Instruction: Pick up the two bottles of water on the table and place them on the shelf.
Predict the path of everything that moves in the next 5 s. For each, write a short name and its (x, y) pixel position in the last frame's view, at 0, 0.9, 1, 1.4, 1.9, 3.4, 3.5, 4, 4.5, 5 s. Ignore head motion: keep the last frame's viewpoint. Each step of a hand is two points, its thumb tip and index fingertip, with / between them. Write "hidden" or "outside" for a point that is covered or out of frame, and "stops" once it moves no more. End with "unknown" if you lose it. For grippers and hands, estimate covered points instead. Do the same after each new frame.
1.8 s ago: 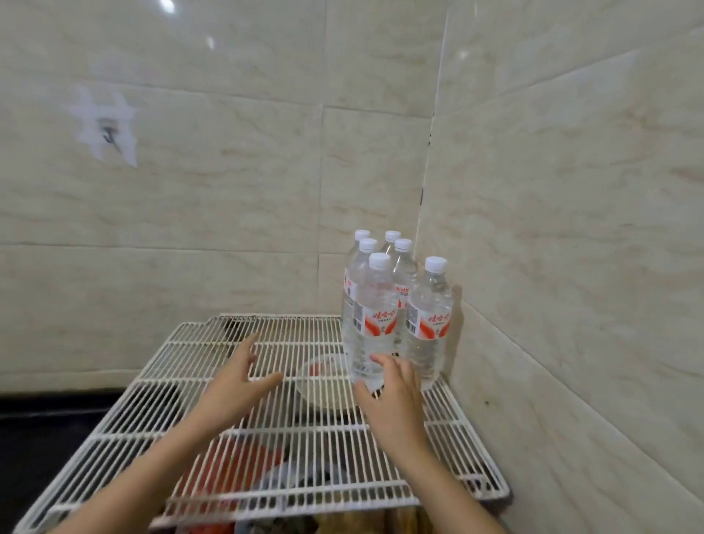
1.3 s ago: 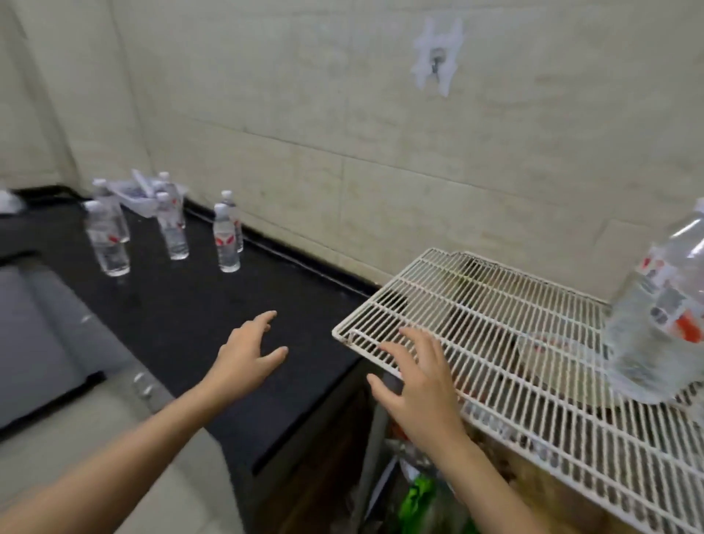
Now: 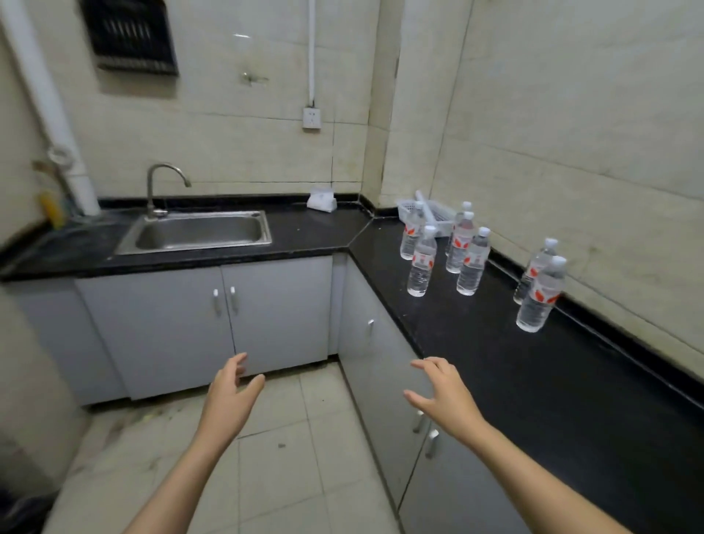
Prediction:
clear water bottle with red label: (412, 231) (412, 231) (412, 231) (412, 231) (412, 231) (412, 232) (412, 234) (412, 244) (421, 303) (454, 367)
clear water bottle with red label: (422, 262) (422, 262) (422, 262) (422, 262) (425, 258) (417, 244) (416, 243) (418, 249) (392, 298) (392, 412)
left hand: (261, 378)/(248, 356) (301, 282)/(291, 276) (301, 271)/(293, 267) (313, 245)/(310, 242) (373, 244)/(374, 240) (415, 227)/(424, 219) (414, 227)/(423, 221) (419, 229)/(436, 230) (431, 287)/(459, 285) (466, 355)/(517, 362)
right hand: (403, 387)/(409, 358) (387, 287)/(394, 277) (381, 280)/(388, 270) (383, 271)/(394, 267) (414, 255)/(445, 246) (412, 247)/(428, 233) (413, 244)/(430, 234) (423, 245)/(440, 240) (391, 286)/(430, 304) (391, 386)/(426, 445)

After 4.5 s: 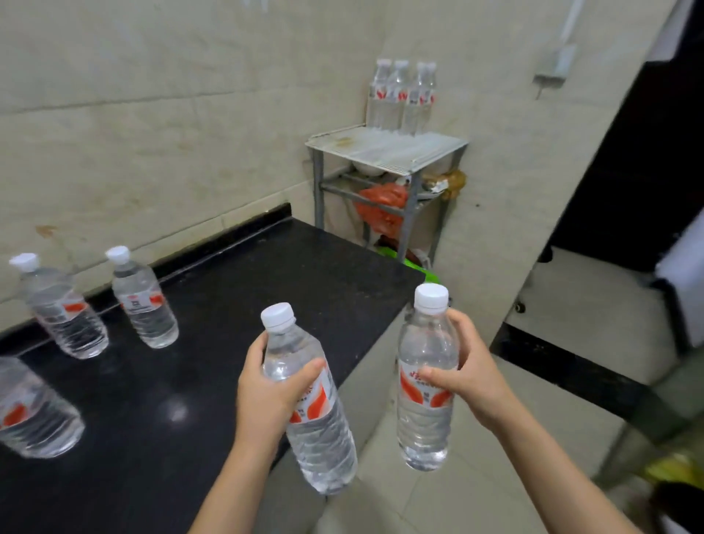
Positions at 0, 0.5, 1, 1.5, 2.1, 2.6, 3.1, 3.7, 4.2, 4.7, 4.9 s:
clear water bottle with red label: (309, 401) (413, 322) (446, 226) (468, 203) (475, 124) (433, 106) (420, 111) (423, 107) (420, 107) (420, 107) hidden
clear water bottle with red label: (427, 379) (519, 343) (526, 246) (520, 227) (487, 139) (446, 109) (413, 125) (403, 126) (403, 126) (403, 126) hidden
left hand: (319, 363)/(288, 330) (442, 286)/(409, 262) (462, 195)/(440, 195) (488, 180)/(471, 174) (498, 102)/(484, 93) (459, 80)/(435, 73) (442, 86)/(419, 80) (452, 94)/(423, 86) (451, 155)/(435, 157) (462, 220)/(449, 228) (505, 272)/(489, 294)
right hand: (419, 381)/(424, 314) (525, 328)/(527, 297) (520, 218)/(525, 208) (524, 196)/(525, 184) (514, 111)/(511, 97) (468, 77)/(474, 69) (441, 98)/(438, 85) (447, 113)/(448, 105) (448, 143)/(439, 148) (454, 198)/(438, 195) (475, 240)/(453, 236)

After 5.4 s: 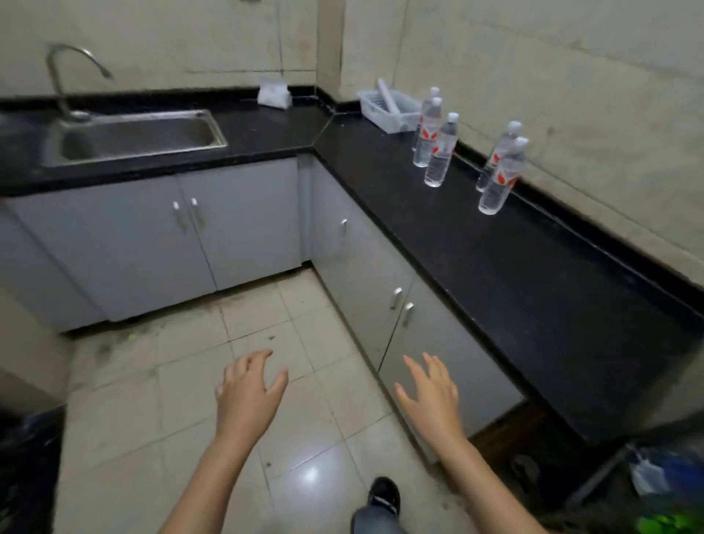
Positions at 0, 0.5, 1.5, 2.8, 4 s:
clear water bottle with red label: (426, 117) (426, 117) (426, 117) (425, 111) (378, 118)
clear water bottle with red label: (428, 133) (428, 133) (428, 133) (427, 130) (399, 144)
left hand: (281, 365)/(268, 346) (281, 239)/(269, 229) (282, 131)/(278, 129) (429, 116)/(431, 102) (380, 121)/(392, 110)
right hand: (396, 377)/(405, 345) (358, 245)/(367, 231) (334, 147)/(346, 140) (422, 120)/(440, 120) (393, 131)/(407, 137)

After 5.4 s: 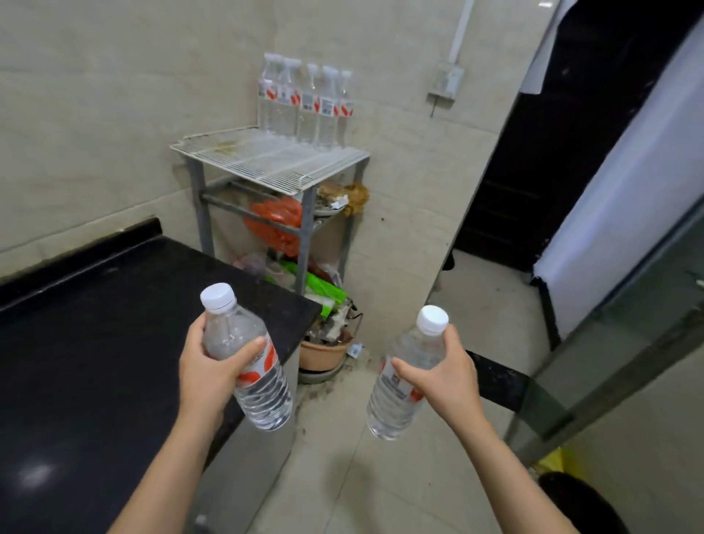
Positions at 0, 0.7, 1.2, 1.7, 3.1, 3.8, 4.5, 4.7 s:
clear water bottle with red label: (246, 358) (409, 241) (393, 151) (309, 88) (245, 86) (269, 86) hidden hidden
clear water bottle with red label: (406, 374) (495, 245) (433, 175) (341, 96) (253, 91) (283, 86) hidden hidden
left hand: (265, 343)/(227, 306) (416, 232)/(396, 215) (388, 155)/(366, 133) (305, 85)/(286, 69) (245, 85)/(219, 68) (233, 128)/(196, 111) (343, 247)/(321, 256) (406, 309)/(400, 338)
right hand: (390, 361)/(418, 340) (476, 248)/(486, 226) (415, 180)/(426, 156) (330, 90)/(341, 72) (242, 63)/(244, 67) (274, 110)/(264, 112) (301, 187)/(279, 188) (316, 221)/(290, 222)

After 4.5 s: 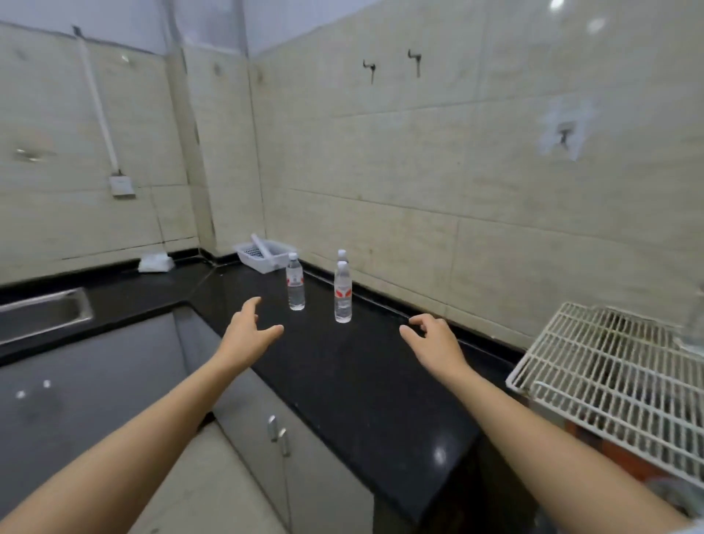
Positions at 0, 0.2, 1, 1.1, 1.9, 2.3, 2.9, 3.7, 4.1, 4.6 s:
clear water bottle with red label: (343, 293) (343, 293) (343, 293) (343, 293) (343, 293) (343, 293) (343, 292) (303, 298) (284, 296) (274, 313)
left hand: (282, 326)/(259, 298) (198, 337)/(179, 308) (146, 364)/(137, 345) (164, 349)/(154, 332) (225, 302)/(218, 296) (252, 295)/(250, 290) (281, 289)/(283, 276) (282, 275)/(293, 268) (284, 283)/(295, 279) (289, 288)/(303, 280)
right hand: (400, 323)/(407, 318) (338, 329)/(348, 321) (271, 350)/(284, 341) (289, 339)/(299, 332) (306, 304)/(319, 301) (322, 298)/(345, 296) (335, 294)/(354, 289) (296, 296)/(315, 296) (280, 290)/(299, 295) (275, 308)/(289, 306)

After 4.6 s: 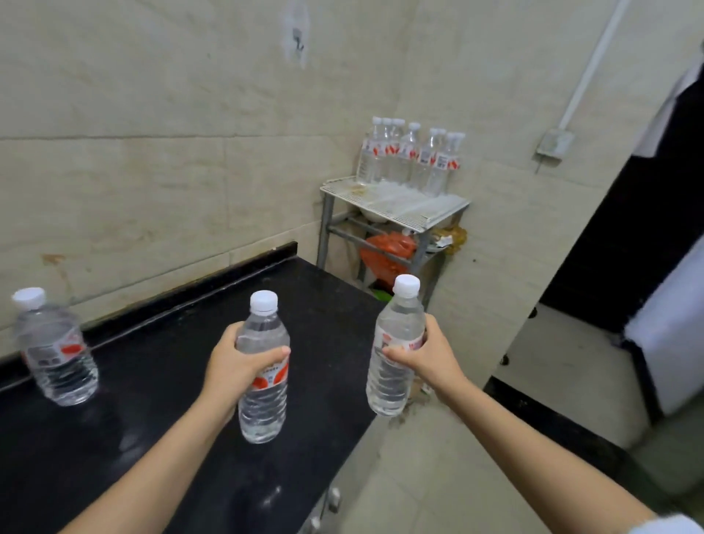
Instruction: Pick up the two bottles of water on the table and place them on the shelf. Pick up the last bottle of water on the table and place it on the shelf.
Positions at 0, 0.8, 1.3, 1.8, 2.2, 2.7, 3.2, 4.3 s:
clear water bottle with red label: (263, 368) (472, 314) (485, 235) (456, 155) (396, 150) (386, 158) (388, 158) hidden
clear water bottle with red label: (396, 347) (581, 321) (560, 236) (506, 151) (431, 133) (395, 154) (407, 152) hidden
left hand: (289, 354)/(265, 329) (494, 306)/(477, 287) (505, 228)/(489, 216) (474, 139)/(459, 138) (406, 137)/(397, 134) (402, 149)/(380, 144) (401, 148)/(388, 143) (482, 426)/(498, 493)
right hand: (380, 350)/(400, 316) (568, 326)/(585, 303) (548, 242)/(563, 224) (493, 162)/(508, 145) (427, 134)/(430, 125) (390, 149)/(395, 144) (407, 138)/(407, 136) (378, 282)/(351, 261)

